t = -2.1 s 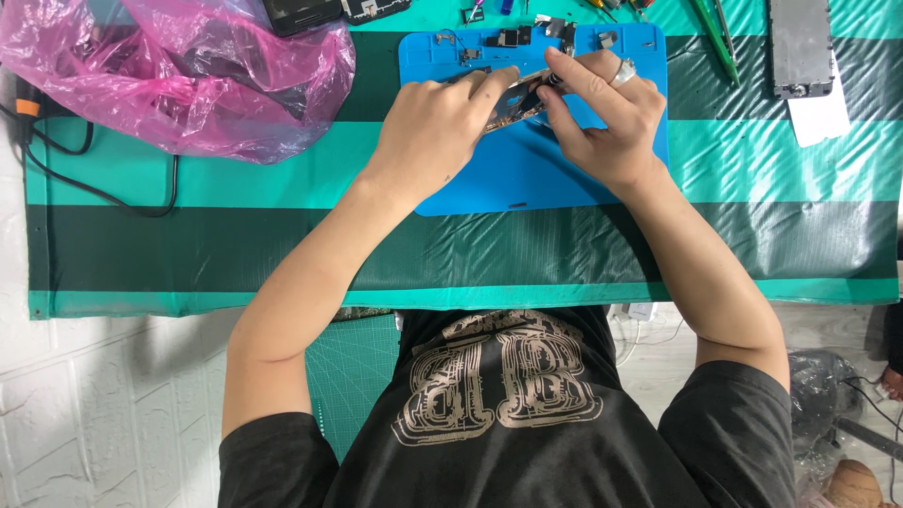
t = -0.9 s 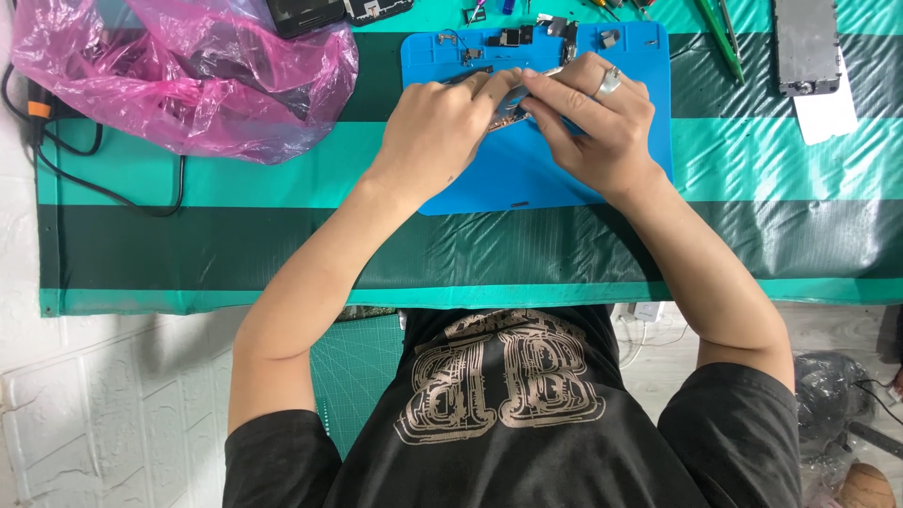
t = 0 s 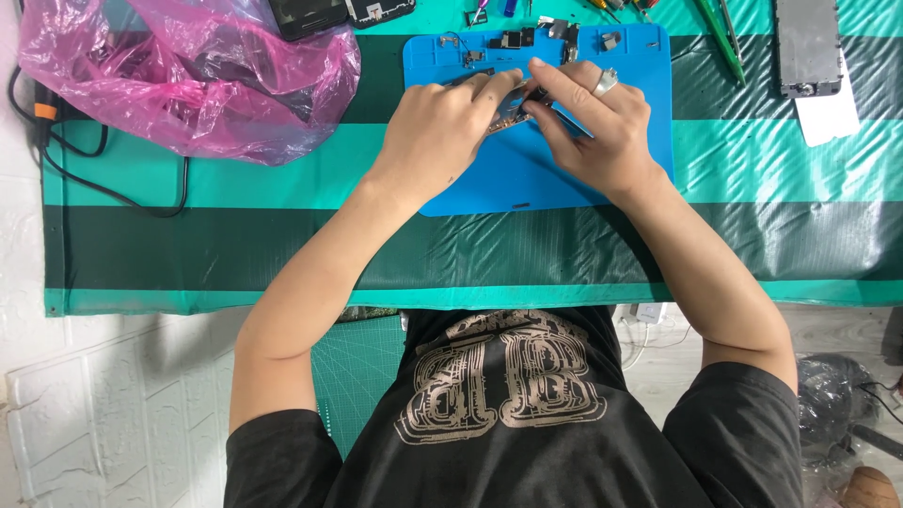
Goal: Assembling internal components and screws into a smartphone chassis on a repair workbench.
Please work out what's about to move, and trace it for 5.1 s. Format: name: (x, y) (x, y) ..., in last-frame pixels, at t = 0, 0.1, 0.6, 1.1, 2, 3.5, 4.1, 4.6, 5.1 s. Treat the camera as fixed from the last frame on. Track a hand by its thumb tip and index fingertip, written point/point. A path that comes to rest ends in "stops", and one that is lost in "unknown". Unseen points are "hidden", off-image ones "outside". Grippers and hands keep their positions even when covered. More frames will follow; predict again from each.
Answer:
gold smartphone chassis: (509, 107) (508, 108) (508, 114) (489, 58) (535, 112) (526, 143) stops
black precision screwdriver: (538, 95) (553, 90) (632, 69) (720, 44) hidden hidden (638, 92) stops
left hand: (499, 106)/(514, 71) (516, 116)/(516, 69) (510, 113)/(513, 72) (483, 54)/(459, 34) (539, 123)/(515, 52) (546, 123)/(529, 92) (548, 117)/(526, 112) (551, 116)/(530, 111) (539, 111)/(520, 110)
right hand: (526, 101)/(536, 65) (525, 102)/(524, 79) (517, 102)/(521, 79) (684, 42)/(736, 13) (601, 85)/(585, 55) (557, 118)/(560, 119) (554, 119)/(558, 120) stops

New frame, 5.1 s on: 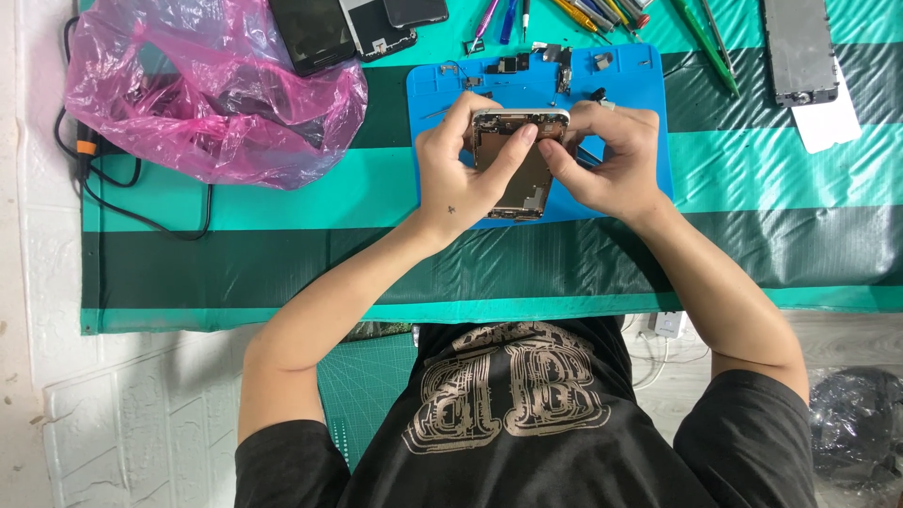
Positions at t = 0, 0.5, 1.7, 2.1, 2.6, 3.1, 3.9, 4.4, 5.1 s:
gold smartphone chassis: (518, 164) (515, 170) (510, 181) (513, 178) (521, 173) (525, 173) (527, 171) (534, 162) (537, 160)
left hand: (527, 128)/(509, 128) (528, 135)/(511, 120) (525, 134)/(519, 130) (528, 129)/(519, 121) (526, 147)/(520, 103) (525, 144)/(532, 110) (520, 141)/(527, 116) (531, 143)/(514, 131) (519, 134)/(516, 133)
right hand: (541, 138)/(549, 142) (541, 149)/(550, 145) (530, 158)/(539, 156) (525, 155)/(535, 145) (534, 145)/(550, 145) (538, 142)/(554, 142) (540, 142)/(557, 132) (546, 145)/(568, 142) (552, 139)/(570, 133)

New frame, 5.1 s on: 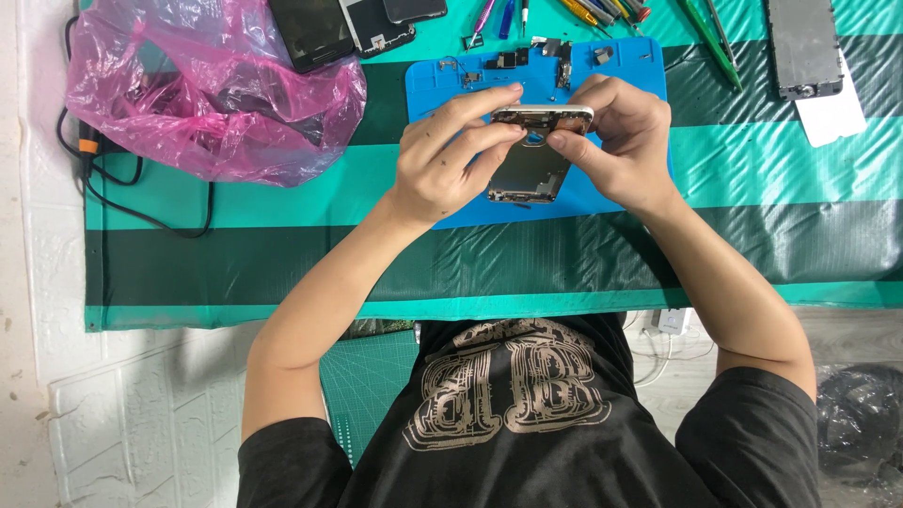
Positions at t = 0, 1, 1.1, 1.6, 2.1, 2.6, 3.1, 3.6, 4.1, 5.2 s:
gold smartphone chassis: (536, 155) (537, 157) (535, 159) (529, 164) (526, 166) (522, 167) (520, 167) (520, 167) (520, 169) (533, 125)
left hand: (518, 130)/(514, 128) (521, 122)/(516, 114) (522, 123)/(517, 113) (527, 131)/(528, 112) (525, 127)/(515, 115) (523, 126)/(515, 114) (520, 126)/(516, 109) (521, 124)/(513, 113) (523, 128)/(511, 115) (523, 210)/(530, 229)
right hand: (552, 134)/(570, 128) (554, 128)/(573, 123) (553, 127)/(569, 121) (549, 123)/(551, 123) (542, 127)/(551, 129) (542, 130)/(546, 126) (546, 130)/(543, 123) (540, 138)/(542, 123) (542, 130)/(544, 130) (564, 177)/(574, 182)

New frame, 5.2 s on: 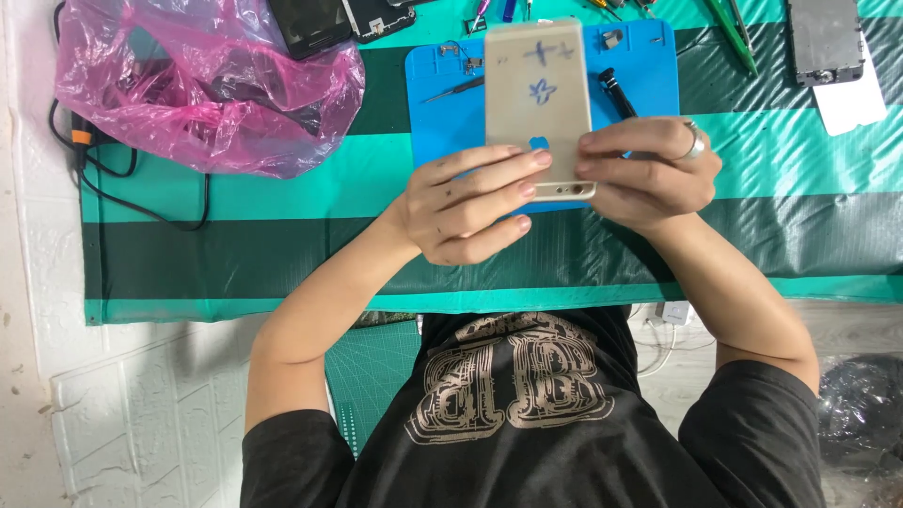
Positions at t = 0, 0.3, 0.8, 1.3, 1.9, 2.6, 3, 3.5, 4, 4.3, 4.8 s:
gold smartphone chassis: (538, 113) (543, 99) (538, 101) (522, 112) (519, 179) (523, 174) (520, 172) (520, 174) stops
left hand: (527, 203)/(534, 223) (520, 200)/(535, 231) (525, 204)/(539, 242) (537, 206)/(548, 214) (530, 133)/(530, 93) (528, 133)/(515, 114) (526, 131)/(516, 105) (526, 130)/(514, 106) (527, 132)/(513, 110) (528, 132)/(516, 109) (527, 137)/(513, 122)
right hand: (570, 167)/(580, 173) (560, 187)/(583, 185) (568, 209)/(577, 198) (568, 213)/(574, 206) (541, 142)/(551, 116) (532, 139)/(543, 112) (533, 137)/(541, 114) (533, 138)/(538, 112) (532, 139)/(536, 113) (532, 139)/(536, 119) (527, 145)/(532, 128)

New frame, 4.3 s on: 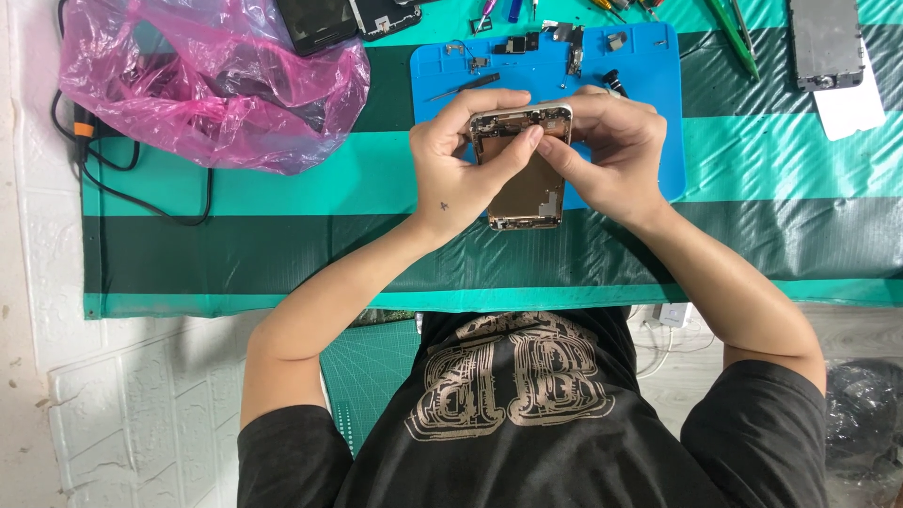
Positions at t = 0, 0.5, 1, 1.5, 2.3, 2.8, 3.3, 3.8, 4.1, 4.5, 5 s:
gold smartphone chassis: (523, 169) (519, 171) (509, 181) (509, 180) (505, 182) (586, 131) (612, 137) (610, 134) (567, 133) (522, 165) (499, 140)
left hand: (535, 130)/(524, 106) (533, 135)/(520, 119) (525, 137)/(521, 129) (533, 146)/(529, 137) (529, 173)/(530, 176) (517, 230)/(507, 234) (504, 255)/(516, 244) (530, 237)/(526, 234) (534, 204)/(532, 183) (521, 165)/(526, 155) (510, 109)/(512, 103)
right hand: (538, 137)/(542, 117) (533, 143)/(538, 126) (531, 157)/(535, 140) (536, 159)/(540, 144) (525, 186)/(535, 178) (609, 168)/(594, 178) (642, 203)/(610, 207) (634, 192)/(604, 201) (584, 169)/(585, 161) (525, 164)/(547, 153) (510, 157)/(538, 137)

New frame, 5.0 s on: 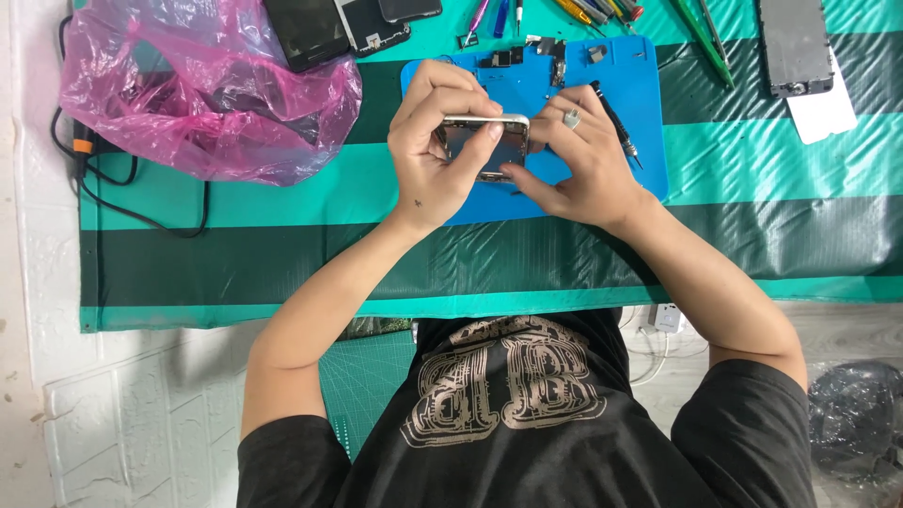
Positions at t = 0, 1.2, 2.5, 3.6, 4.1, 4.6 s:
gold smartphone chassis: (487, 148) (504, 133) (496, 145) stops
left hand: (496, 119)/(498, 113) (480, 103)/(470, 54) (475, 103)/(470, 86) (468, 103)/(475, 84) (471, 110)/(480, 80) (457, 123)/(483, 81)
right hand: (499, 165)/(525, 145) (527, 143)/(534, 129) (519, 155)/(540, 151) (526, 145)/(530, 137) stops

